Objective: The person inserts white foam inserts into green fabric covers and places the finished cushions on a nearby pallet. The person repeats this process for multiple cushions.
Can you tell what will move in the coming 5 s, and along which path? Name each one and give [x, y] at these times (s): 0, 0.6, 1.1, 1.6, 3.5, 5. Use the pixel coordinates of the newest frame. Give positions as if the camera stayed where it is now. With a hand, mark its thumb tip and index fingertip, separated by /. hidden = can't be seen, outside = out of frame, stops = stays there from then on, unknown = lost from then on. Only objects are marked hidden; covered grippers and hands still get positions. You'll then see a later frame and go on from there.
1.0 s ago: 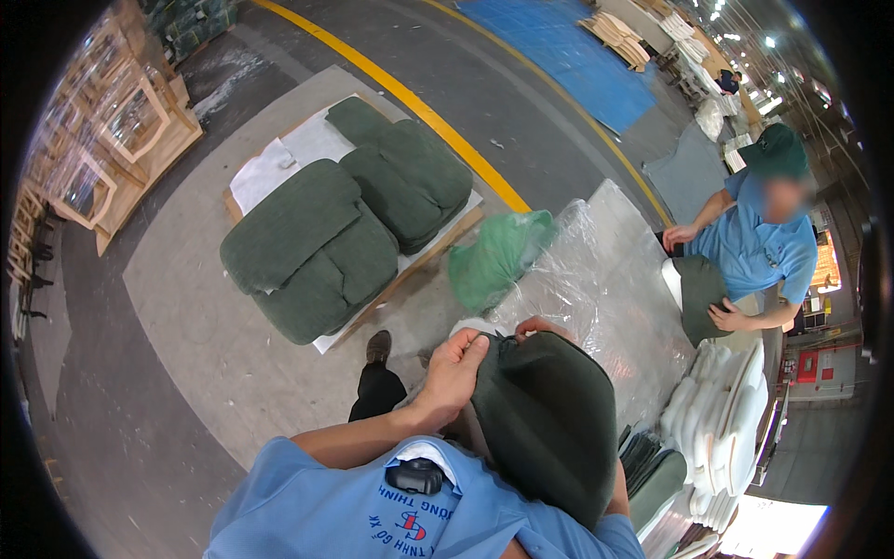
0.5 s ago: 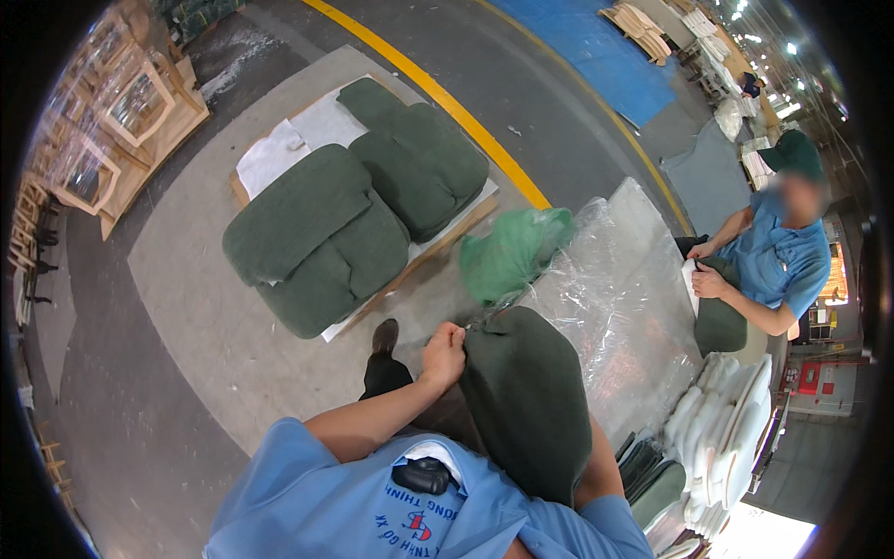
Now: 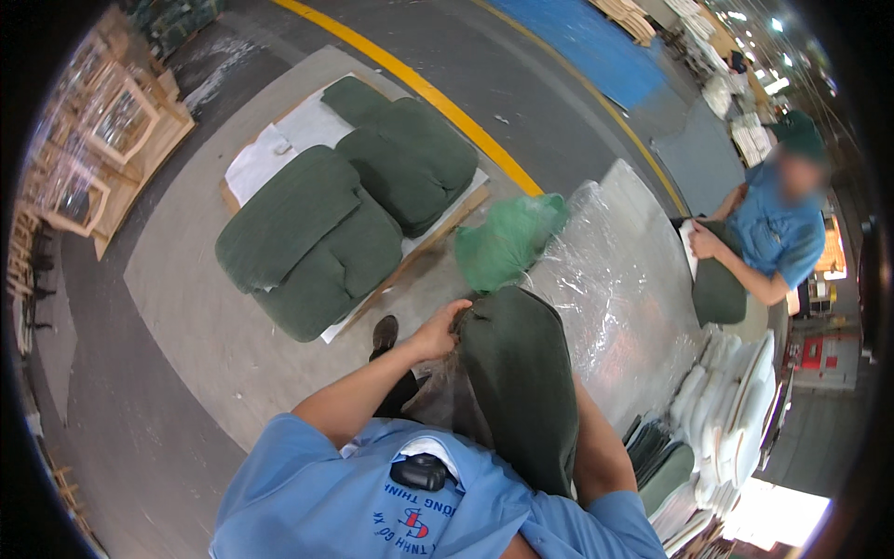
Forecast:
green fabric cover with white foam insert: [517, 384] [519, 396] [508, 404] [500, 402] [499, 492] [485, 459]
left hand: [459, 331]/[469, 302] [456, 325]/[486, 298] [441, 336]/[464, 321] [455, 323]/[473, 322] [472, 513]/[474, 532] [466, 493]/[486, 490]
right hand: [514, 307]/[511, 306] [556, 524]/[567, 494] [534, 515]/[553, 497] [502, 506]/[521, 496] [470, 496]/[474, 471] [468, 490]/[466, 490]

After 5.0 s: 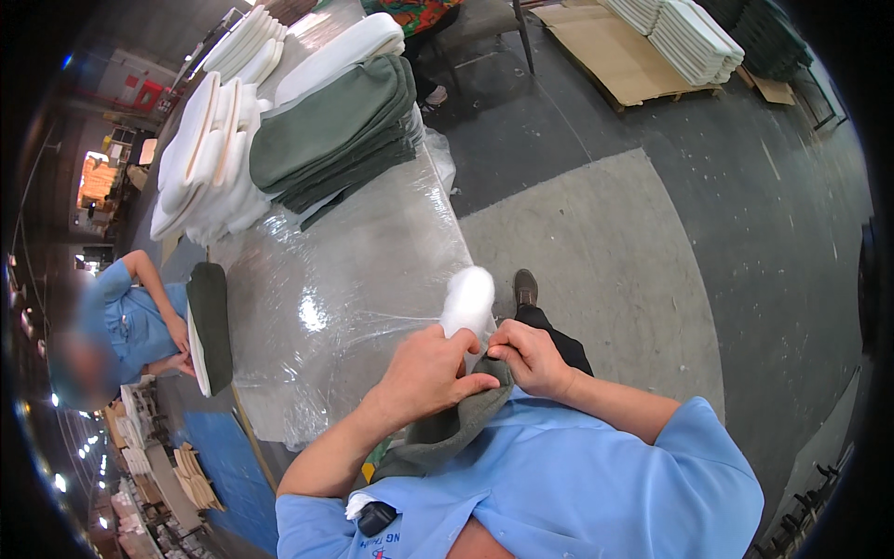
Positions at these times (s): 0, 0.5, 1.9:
green fabric cover with white foam insert: [450, 412] [451, 414] [425, 385]
left hand: [489, 379]/[470, 359] [489, 379]/[484, 367] [469, 359]/[448, 349]
right hand: [492, 351]/[495, 348] [496, 376]/[479, 365] [480, 348]/[488, 338]

